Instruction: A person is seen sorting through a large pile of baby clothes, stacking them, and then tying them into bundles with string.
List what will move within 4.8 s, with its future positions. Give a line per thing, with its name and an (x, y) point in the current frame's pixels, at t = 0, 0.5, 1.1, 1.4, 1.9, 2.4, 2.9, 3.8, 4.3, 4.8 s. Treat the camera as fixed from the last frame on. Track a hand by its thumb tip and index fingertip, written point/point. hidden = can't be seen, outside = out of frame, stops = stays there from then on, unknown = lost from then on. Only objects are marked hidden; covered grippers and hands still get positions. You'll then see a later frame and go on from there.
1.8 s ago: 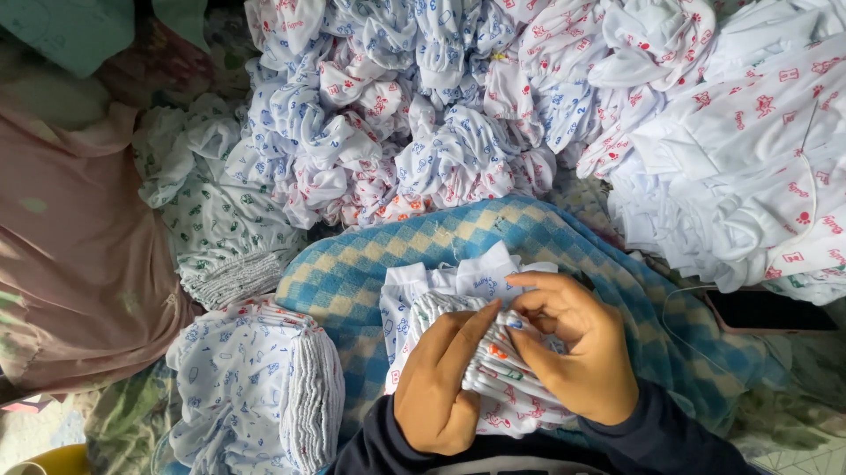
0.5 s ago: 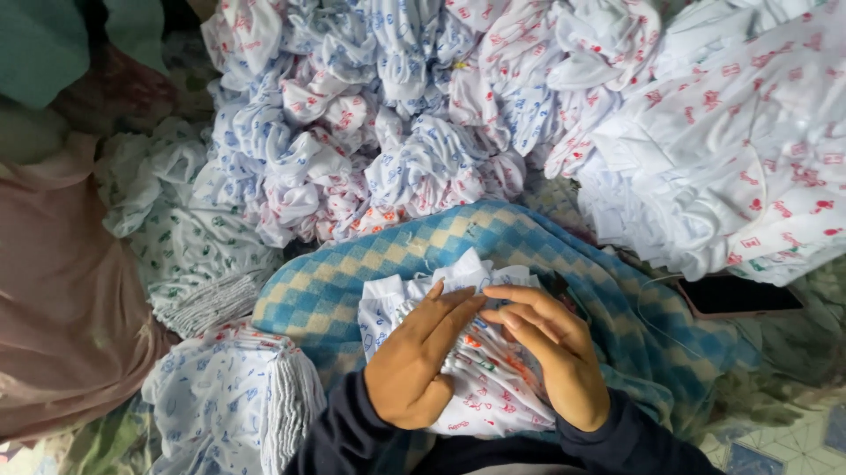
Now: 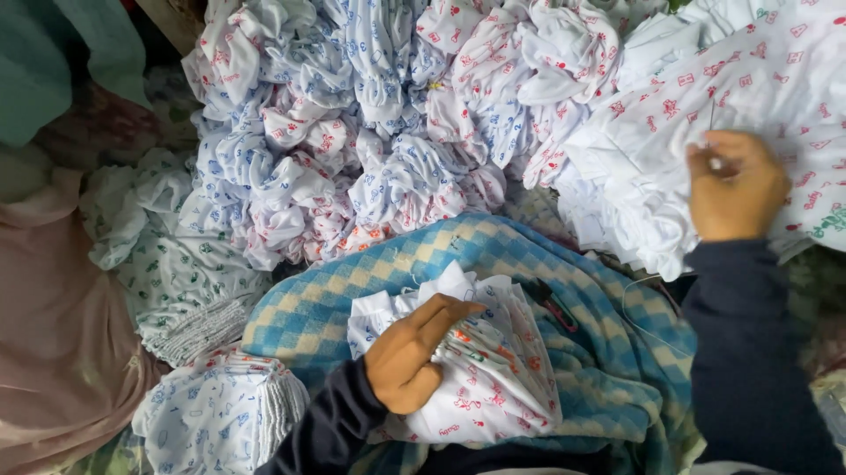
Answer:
white string: (641, 310) (632, 293) (609, 364) (608, 363) (608, 361) (609, 362) (609, 363) (619, 359) (615, 358) (623, 357)
long metal needle: (713, 116) (615, 235) (488, 388) (483, 397) (481, 389) (480, 387) (480, 385) hidden hidden (481, 315)
left hand: (438, 354)/(480, 308) (455, 374)/(463, 308) (464, 360)/(465, 290) (468, 360)/(468, 294) (471, 359)/(472, 298) (482, 371)/(478, 314) (469, 369)/(469, 306) (464, 383)/(480, 331) (470, 354)/(485, 325) (479, 363)/(482, 326)
right hand: (687, 151)/(695, 145) (731, 147)/(734, 152) (489, 414)/(496, 429) (482, 422)/(490, 438) (480, 408)/(485, 421) (484, 387)/(488, 398) (492, 406)/(483, 395) (483, 384)/(481, 325) (487, 360)/(481, 341) (492, 359)/(489, 341)

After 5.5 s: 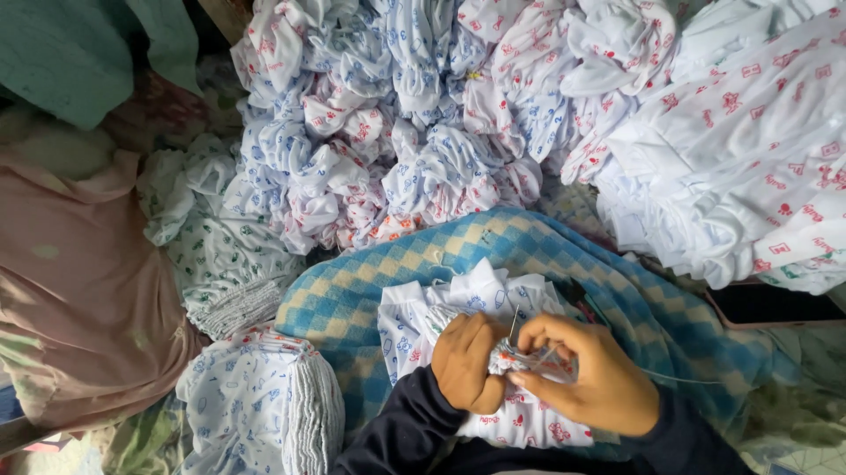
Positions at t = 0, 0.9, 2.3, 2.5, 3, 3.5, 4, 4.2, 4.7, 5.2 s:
white string: (674, 379) (611, 313) hidden hidden (644, 316) (518, 336) (551, 338) (550, 341) (548, 337) (522, 346)
left hand: (497, 364)/(505, 340) (489, 366)/(504, 335) (485, 373)/(496, 348) (482, 388)/(497, 363) (500, 368)/(511, 340) (497, 364)/(508, 338) (505, 371)/(508, 332) (498, 380)/(500, 349) (489, 379)/(500, 361) (486, 347)/(496, 328)
right hand: (515, 371)/(526, 357) (780, 261)/(782, 247) unknown

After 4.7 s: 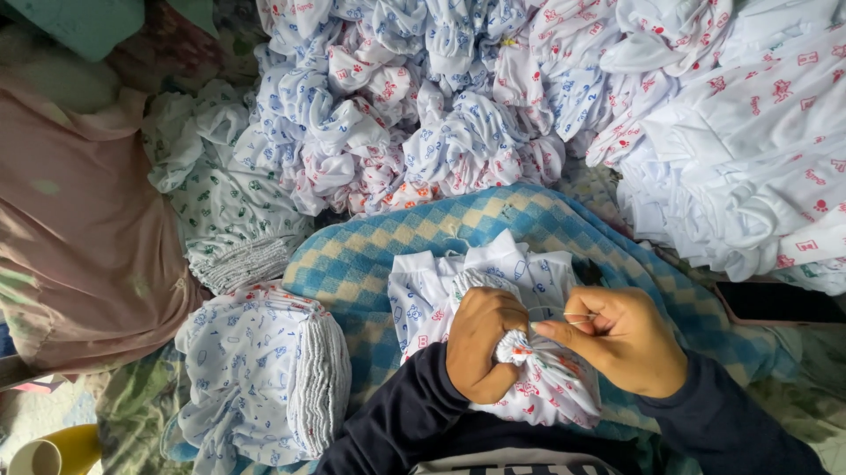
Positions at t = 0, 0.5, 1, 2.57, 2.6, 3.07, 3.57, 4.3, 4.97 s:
white string: (571, 314) (544, 321) hidden (631, 253) (631, 253) (598, 282) (582, 298) (563, 317) (570, 317)
left hand: (512, 350)/(524, 333) (510, 318)/(520, 301) (526, 311)/(526, 290) (511, 313)/(518, 293) (510, 314)/(519, 292) (511, 312)/(514, 291) (510, 323)/(515, 302) stops
right hand: (542, 328)/(600, 338) (570, 337)/(561, 325) (568, 310)/(554, 318) (535, 305)/(535, 294) (534, 301)/(533, 296) (630, 300)/(619, 301) unknown

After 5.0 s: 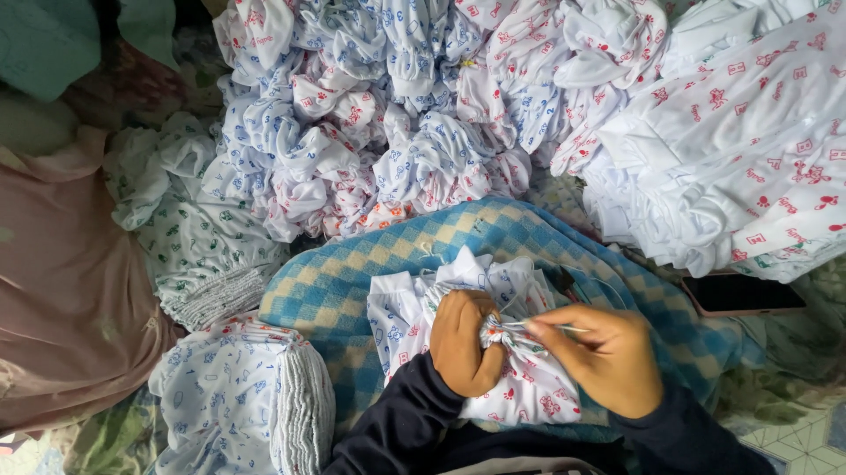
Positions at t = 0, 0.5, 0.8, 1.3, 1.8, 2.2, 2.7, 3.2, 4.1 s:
black and pink thread snips: (564, 282) (564, 282) (564, 282) (564, 282) (584, 301) (633, 327) (579, 382) (551, 369) (546, 365)
white string: (542, 326) (559, 344) (567, 354) (568, 353) (562, 348) (569, 349) (539, 331) (649, 356) (651, 359)
left hand: (492, 335)/(494, 314) (499, 360)/(504, 340) (504, 378)/(496, 375) (511, 349)/(509, 349) (519, 346)/(515, 341) (505, 336)/(498, 337) (514, 328)/(500, 334) (520, 328)/(512, 329) (516, 318)/(507, 324)

